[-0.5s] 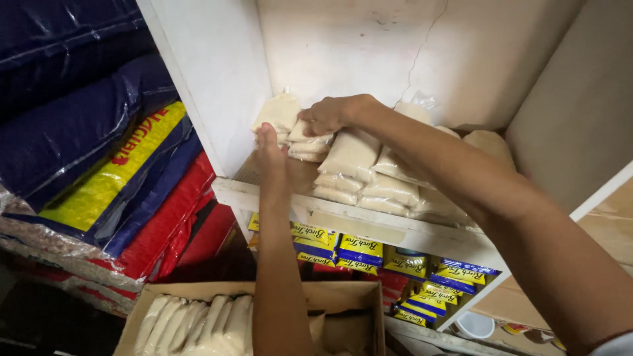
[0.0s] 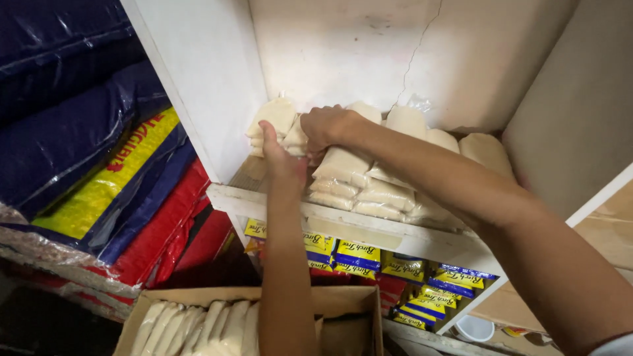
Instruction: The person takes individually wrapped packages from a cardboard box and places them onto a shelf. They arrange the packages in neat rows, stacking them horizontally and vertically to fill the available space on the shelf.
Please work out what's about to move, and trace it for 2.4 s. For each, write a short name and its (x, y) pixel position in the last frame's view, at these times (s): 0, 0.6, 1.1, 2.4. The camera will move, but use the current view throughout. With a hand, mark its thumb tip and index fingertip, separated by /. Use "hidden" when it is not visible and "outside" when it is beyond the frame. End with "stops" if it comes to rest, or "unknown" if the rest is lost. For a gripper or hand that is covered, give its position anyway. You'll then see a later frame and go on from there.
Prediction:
stack of small cream-colored packets: (303, 138) (305, 147) (291, 170) hidden
left hand: (261, 123)/(295, 111) (216, 151)/(248, 149) (170, 237)/(215, 201) outside
right hand: (316, 165)/(316, 139) (295, 151)/(300, 121) (244, 244)/(237, 219) outside

